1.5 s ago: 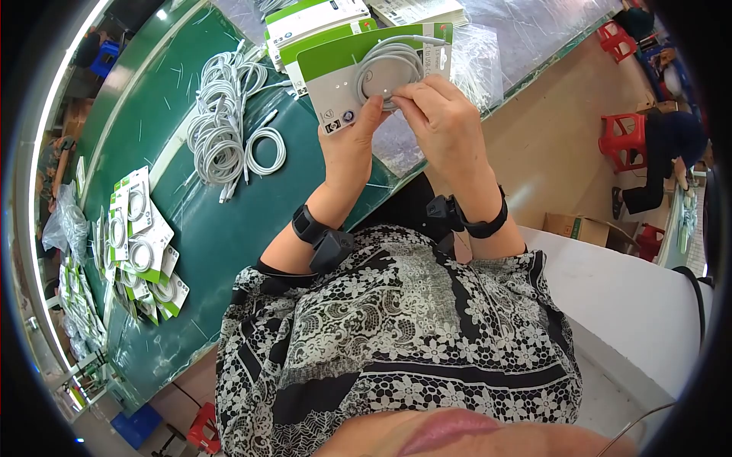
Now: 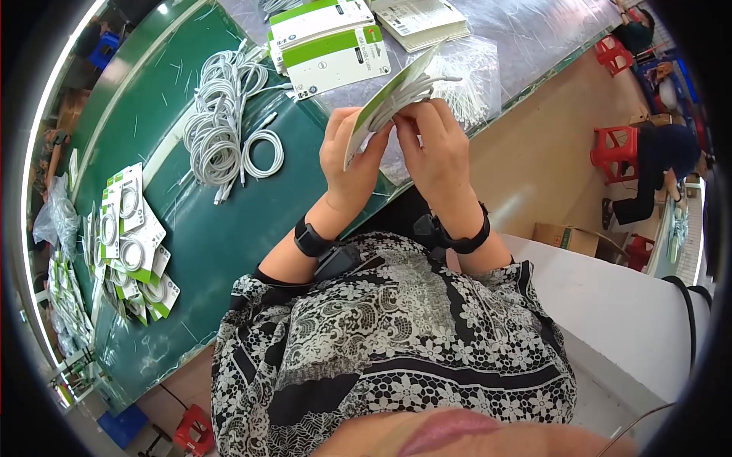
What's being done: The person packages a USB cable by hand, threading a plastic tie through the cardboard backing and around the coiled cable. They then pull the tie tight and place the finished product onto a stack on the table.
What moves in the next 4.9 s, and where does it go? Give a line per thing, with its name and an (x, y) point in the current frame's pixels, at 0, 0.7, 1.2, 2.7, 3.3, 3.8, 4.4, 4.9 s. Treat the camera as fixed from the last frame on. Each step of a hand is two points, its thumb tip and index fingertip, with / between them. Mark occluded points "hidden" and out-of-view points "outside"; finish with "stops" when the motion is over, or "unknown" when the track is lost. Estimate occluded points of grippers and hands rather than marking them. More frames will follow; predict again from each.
green and white backing card: (384, 101) (363, 88) (375, 91) (363, 90) (353, 91) (363, 97) (360, 99) (369, 107)
coiled white USB cable: (400, 96) (359, 90) (382, 95) (374, 91) (372, 91) (381, 99) (376, 99) (374, 111)
white zip tie: (392, 117) (379, 163) (397, 138) (391, 124) (380, 115) (380, 116) (372, 126) (376, 143)
left hand: (387, 128)/(376, 111) (347, 110)/(348, 94) (368, 119)/(359, 96) (365, 116)/(354, 96) (362, 114)/(349, 101) (371, 124)/(358, 108) (364, 126)/(352, 108) (357, 131)/(352, 109)
right hand: (406, 119)/(405, 108) (439, 111)/(444, 100) (396, 145)/(403, 139) (392, 124)/(395, 117) (394, 120)/(390, 111) (391, 121)/(389, 113) (397, 115)/(394, 112) (381, 128)/(383, 107)

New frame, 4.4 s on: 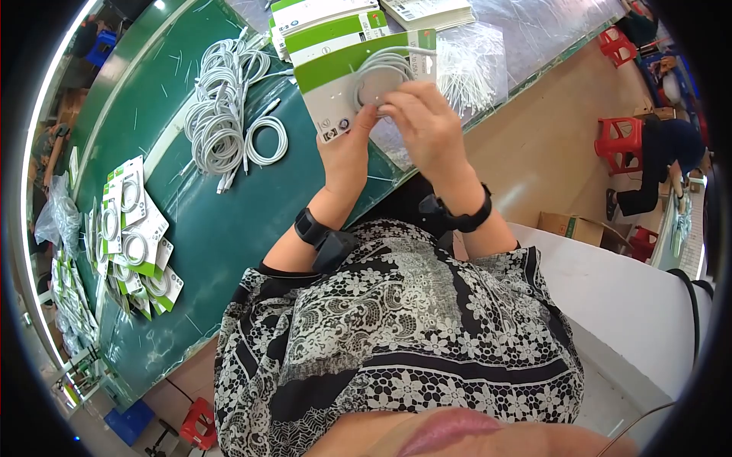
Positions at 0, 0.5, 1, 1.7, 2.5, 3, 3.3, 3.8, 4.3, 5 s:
green and white backing card: (366, 82) (376, 90) (388, 92) (388, 134) (384, 117) (378, 120) (376, 117) (370, 108) (367, 111) (356, 101)
coiled white USB cable: (383, 82) (382, 93) (384, 93) (389, 134) (397, 116) (391, 118) (391, 113) (385, 103) (383, 105) (378, 99)
white zip tie: (380, 109) (383, 127) (378, 124) (425, 136) (397, 93) (390, 95) (386, 90) (380, 78) (374, 85) hidden
left hand: (371, 109)/(359, 92) (365, 114)/(359, 92) (372, 116)/(363, 92) (331, 124)/(359, 118) (364, 121)/(363, 106) (372, 133)/(366, 116) (371, 129)/(364, 110) (361, 122)/(357, 103) (365, 122)/(356, 101) (355, 113)/(347, 94)
right hand: (405, 98)/(403, 94) (388, 112)/(390, 90) (382, 116)/(388, 88) (420, 96)/(405, 112) (399, 141)/(392, 122) (394, 147)/(383, 125) (395, 146)/(385, 128) (403, 129)/(396, 122) (386, 129)/(387, 87) (397, 119)/(397, 106)

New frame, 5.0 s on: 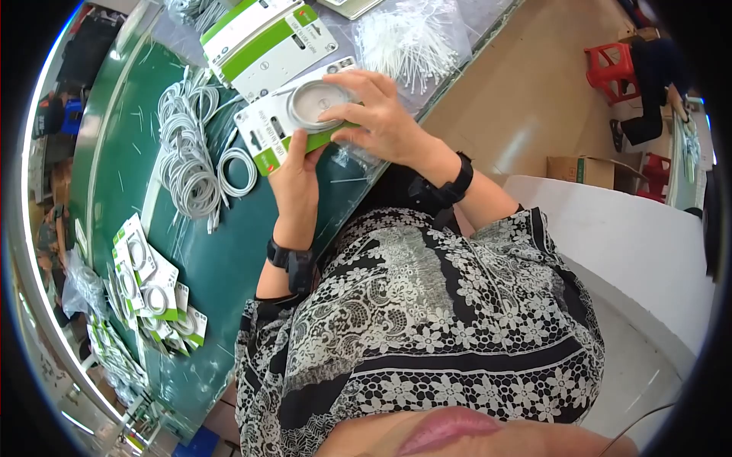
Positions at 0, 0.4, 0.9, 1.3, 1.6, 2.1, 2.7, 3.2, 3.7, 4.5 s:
green and white backing card: (300, 114) (303, 114) (307, 113) (290, 82) (261, 83) (274, 85) (321, 79) (299, 92) (306, 106) (349, 140)
coiled white USB cable: (319, 106) (314, 108) (308, 109) (280, 84) (290, 83) (306, 82) (324, 80) (313, 85) (324, 101) (386, 122)
white zip tie: hidden hidden hidden hidden hidden hidden (299, 57) (286, 66) (307, 74) hidden
white zip tie: hidden hidden (385, 73) (322, 113) (296, 121) (290, 126) (324, 124) (325, 135) (319, 128) hidden
right hand: (344, 121)/(339, 109) (415, 67)/(409, 63) (397, 73)/(390, 72) (343, 110)/(340, 107) (324, 114)/(322, 113) (311, 121)/(309, 118) (353, 103)/(348, 84) (369, 89)/(364, 61) (338, 131)/(322, 124) (350, 128)/(338, 123)

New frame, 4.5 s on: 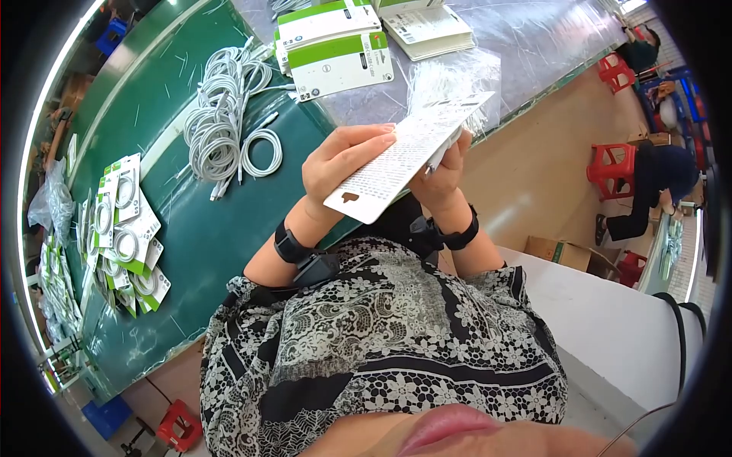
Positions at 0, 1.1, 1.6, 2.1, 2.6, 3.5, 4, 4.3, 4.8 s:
green and white backing card: (406, 154) (426, 170) (414, 166) (365, 82) (364, 95) (422, 174) (408, 173) (349, 108) (346, 115)
coiled white USB cable: (440, 151) hidden hidden (385, 90) (394, 98) hidden hidden (383, 110) (384, 113)
white zip tie: hidden hidden hidden (363, 57) (385, 70) hidden hidden (365, 81) (373, 90)
white zip tie: hidden hidden hidden (395, 129) (390, 124) hidden hidden (387, 136) (379, 139)
left hand: (386, 159)/(390, 136) (386, 165)/(407, 144) (386, 160)/(398, 137) (350, 116)/(346, 92) (360, 121)/(344, 88) (387, 170)/(398, 152) (388, 172)/(392, 150) (351, 141)/(345, 114) (350, 144)/(332, 110)
right hand: (398, 148)/(395, 139) (386, 185)/(381, 171) (434, 161)/(446, 157) (414, 128)/(421, 121) (406, 130)/(408, 120) (413, 158)/(418, 136) (416, 160)/(418, 141) (406, 155)/(403, 136) (397, 154)/(394, 137)

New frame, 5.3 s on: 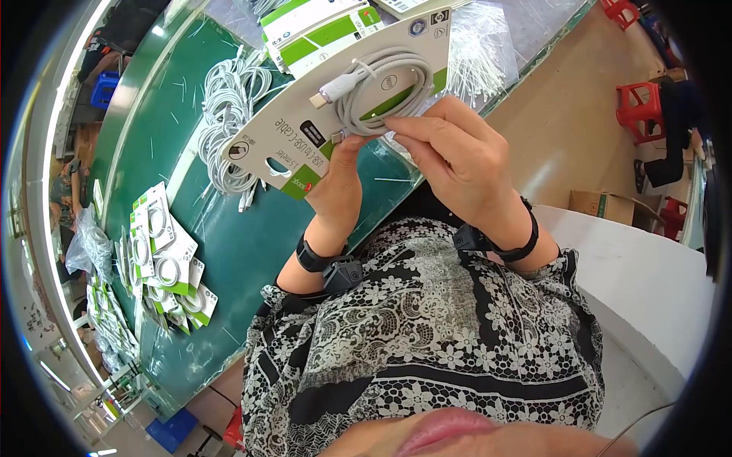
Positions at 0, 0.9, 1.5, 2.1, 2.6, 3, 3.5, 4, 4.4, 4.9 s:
green and white backing card: (343, 101) (346, 99) (395, 108) (385, 98) (385, 103) (363, 98) (374, 107) (385, 107) (392, 110) (367, 87)
coiled white USB cable: (384, 93) (378, 94) (413, 108) (405, 96) (400, 98) (385, 93) (395, 110) (404, 119) (407, 122) (392, 108)
white zip tie: (363, 67) (353, 63) (385, 71) (384, 65) (381, 71) (374, 66) (405, 82) hidden hidden hidden
white zip tie: (381, 123) (380, 144) (400, 157) (400, 126) (400, 126) (381, 121) (388, 132) hidden hidden hidden
left hand: (351, 133)/(334, 102) (351, 137)/(342, 109) (363, 136)/(370, 109) (368, 127)/(374, 105) (369, 127)/(373, 106) (357, 127)/(354, 103) (360, 124)/(351, 103) (396, 134)/(388, 116) (397, 141)/(389, 126) (395, 130)/(380, 110)
right hand: (404, 135)/(396, 118) (465, 133)/(470, 102) (406, 140)/(414, 86) (408, 103)/(405, 74) (400, 119)/(398, 86) (433, 86)/(432, 60) (421, 93)/(411, 77) (408, 97)/(395, 83) (405, 102)/(397, 91) (404, 114)/(407, 97)

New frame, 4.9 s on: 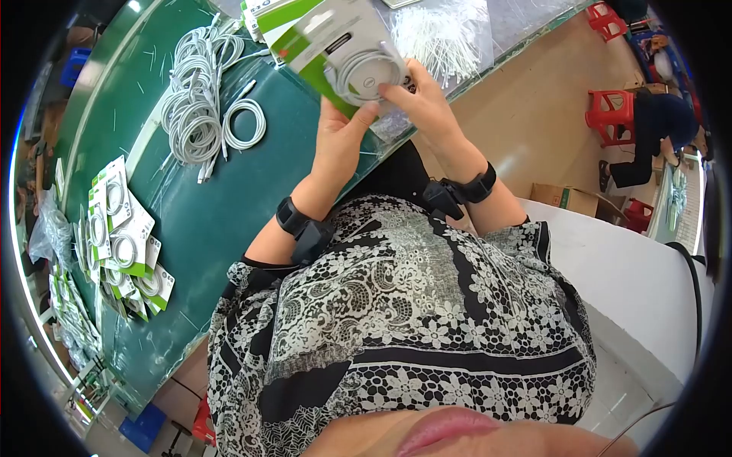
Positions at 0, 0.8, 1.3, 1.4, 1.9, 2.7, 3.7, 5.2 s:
green and white backing card: (345, 55) (357, 72) (365, 147) (368, 168) (370, 205) (377, 211) (384, 211) (377, 192)
coiled white USB cable: (368, 78) (365, 85) (365, 151) (368, 169) (380, 202) (387, 209) (390, 214) (383, 193)
white zip tie: hidden (389, 67) (370, 127) hidden hidden hidden hidden hidden
left hand: (370, 98)/(355, 78) (371, 104)/(361, 82) (332, 108)/(330, 95) (354, 132)/(357, 121) (363, 173)/(361, 166) (363, 192)/(359, 184) (374, 201)/(375, 182) (370, 153)/(375, 144)
right hand: (380, 83)/(383, 69) (406, 59)/(388, 41) (382, 117)/(366, 113) (378, 135)/(363, 135) (380, 190)/(386, 169) (389, 189)/(396, 177) (389, 200)/(383, 189) (400, 171)/(389, 158)

